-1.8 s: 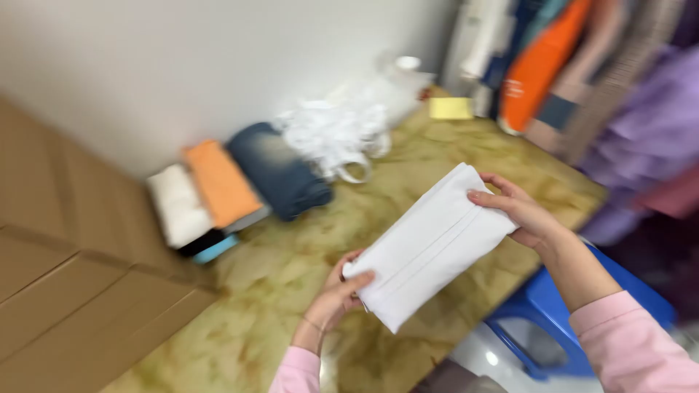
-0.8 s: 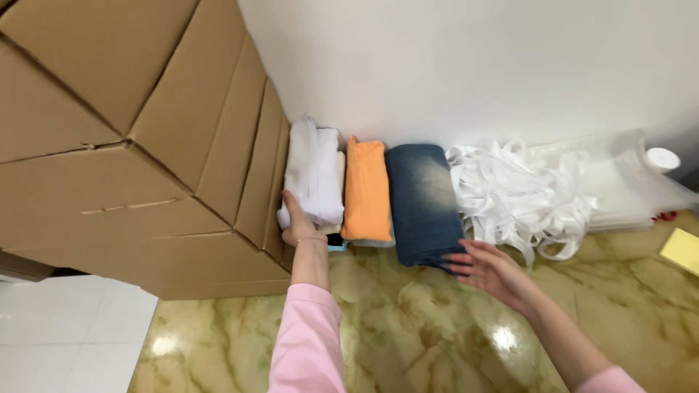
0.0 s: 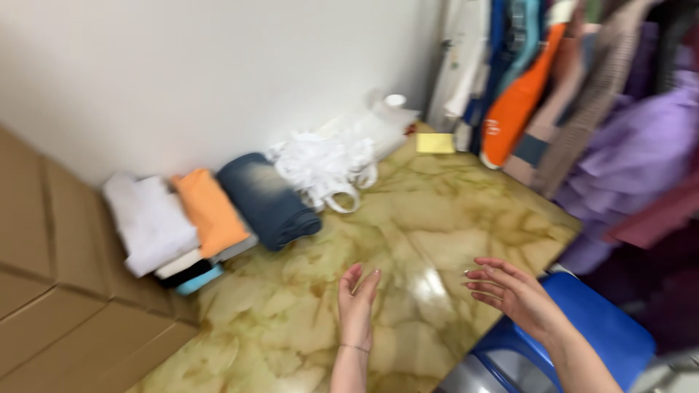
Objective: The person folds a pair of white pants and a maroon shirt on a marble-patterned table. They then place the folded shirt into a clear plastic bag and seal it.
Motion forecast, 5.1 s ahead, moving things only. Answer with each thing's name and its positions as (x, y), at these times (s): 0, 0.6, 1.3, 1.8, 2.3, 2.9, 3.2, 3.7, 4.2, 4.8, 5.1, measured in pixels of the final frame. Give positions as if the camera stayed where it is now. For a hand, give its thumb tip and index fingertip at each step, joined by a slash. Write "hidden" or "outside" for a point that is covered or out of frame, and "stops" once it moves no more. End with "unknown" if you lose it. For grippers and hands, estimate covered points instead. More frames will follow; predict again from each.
left hand: (374, 274)/(360, 266) (540, 279)/(528, 267) outside outside outside outside outside outside outside outside outside
right hand: (485, 271)/(475, 261) outside outside outside outside outside outside outside outside outside outside

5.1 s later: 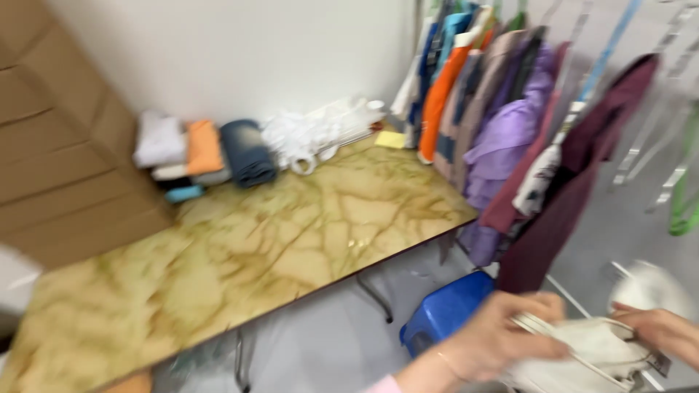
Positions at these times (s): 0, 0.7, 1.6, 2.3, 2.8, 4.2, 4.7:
white pants: (590, 351) outside outside outside outside outside outside
left hand: (568, 354)/(559, 342) outside unknown
right hand: (675, 359)/(636, 340) outside outside outside unknown

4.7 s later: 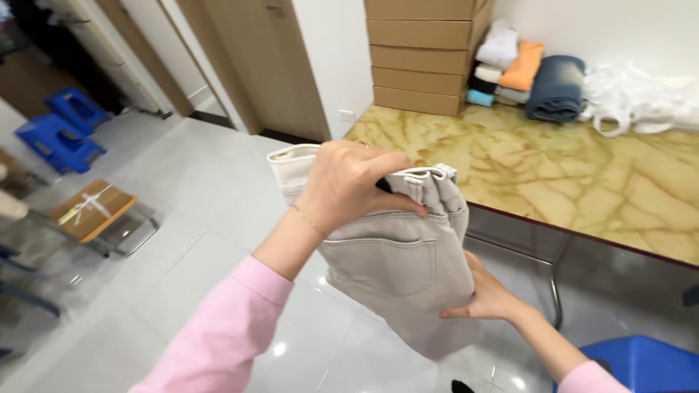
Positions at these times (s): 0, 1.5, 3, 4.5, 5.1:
white pants: (393, 262) (504, 158) (517, 167) (481, 141) (510, 156)
left hand: (430, 209)/(399, 172) (361, 92)/(347, 103) (374, 153)/(368, 162) (451, 135)/(442, 132) (467, 151)/(474, 139)
right hand: (442, 315)/(441, 254) (652, 163)/(669, 156) (690, 195)/outside (461, 121)/(445, 136) (494, 150)/(500, 154)

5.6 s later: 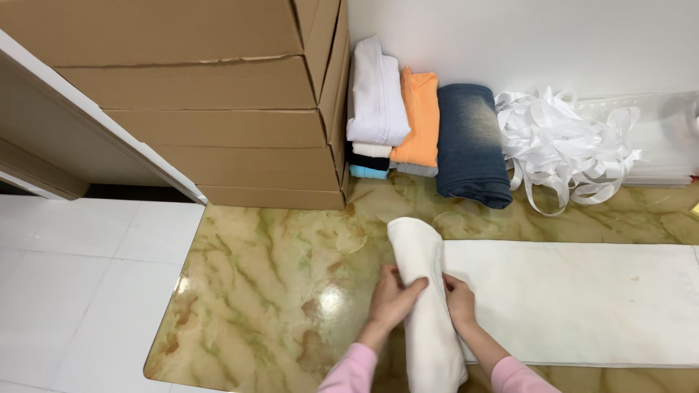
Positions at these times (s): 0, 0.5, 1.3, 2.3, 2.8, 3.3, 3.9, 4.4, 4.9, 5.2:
white pants: (459, 306) (504, 299) (498, 301) (522, 305) (592, 309) (635, 321) (574, 274) (470, 132) stops
left hand: (425, 281)/(401, 272) (502, 282)/(494, 267) (499, 294)/(474, 295) (496, 271)/(474, 280) (616, 295)/(599, 263) (557, 287)/(555, 275) (593, 298)/(543, 273) (482, 118)/(456, 125) (481, 147)/(441, 142) (476, 272)/(463, 257)
right hand: (441, 281)/(435, 273) (513, 305)/(515, 284) (506, 286)/(479, 304) (545, 290)/(546, 287) (635, 292)/(614, 313) (675, 301)/outside (613, 286)/(605, 302) (581, 206)/(560, 198) (580, 276)/(557, 273) (605, 316)/(582, 309)

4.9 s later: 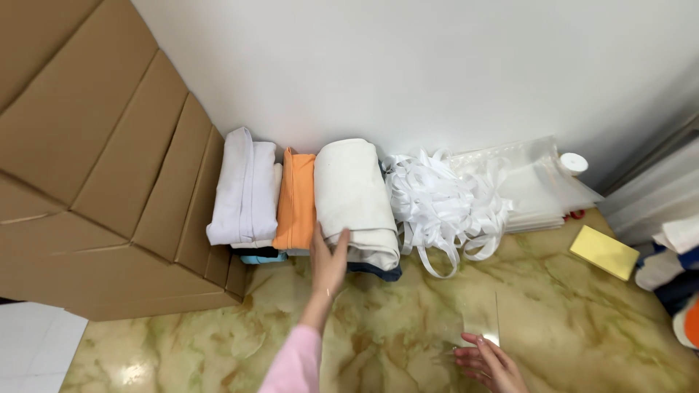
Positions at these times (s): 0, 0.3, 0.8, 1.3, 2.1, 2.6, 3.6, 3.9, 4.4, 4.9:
left hand: (345, 230)/(317, 223) (363, 366)/(357, 343) outside outside outside outside outside outside outside unknown
right hand: (480, 340)/(462, 337) (504, 387)/(487, 377) outside outside outside unknown

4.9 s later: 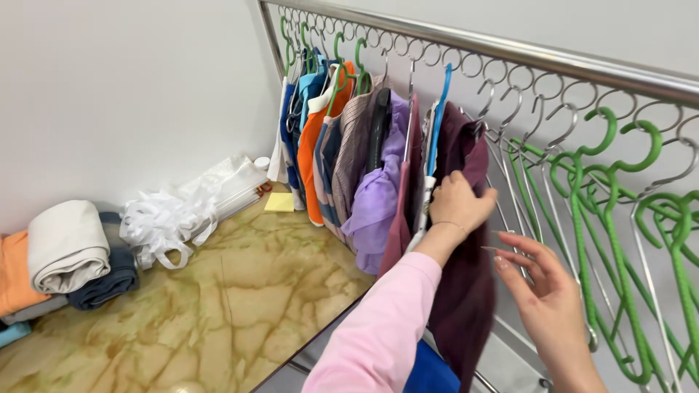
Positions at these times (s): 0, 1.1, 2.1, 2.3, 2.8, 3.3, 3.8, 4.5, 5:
maroon shirt: (464, 251) (398, 331) (401, 355) (405, 368) (414, 341) (379, 339) (357, 384) outside outside
silver metal hanger: (478, 126) (444, 237) (497, 243) (507, 259) (476, 163) (479, 172) (479, 178) (479, 178) hidden
left hand: (491, 190)/(461, 183) (384, 355)/(371, 353) (425, 363)/(421, 359) (428, 343)/(423, 349) (416, 331)/(416, 331) (379, 300)/(383, 301) (364, 320)/(371, 327) outside outside
right hand: (500, 263)/(502, 242) (416, 242)/(414, 243) (454, 183)/(440, 175) (457, 173)/(441, 173) (475, 105)/(460, 110) (491, 115)/(481, 111) (385, 369)/(409, 332) outside outside

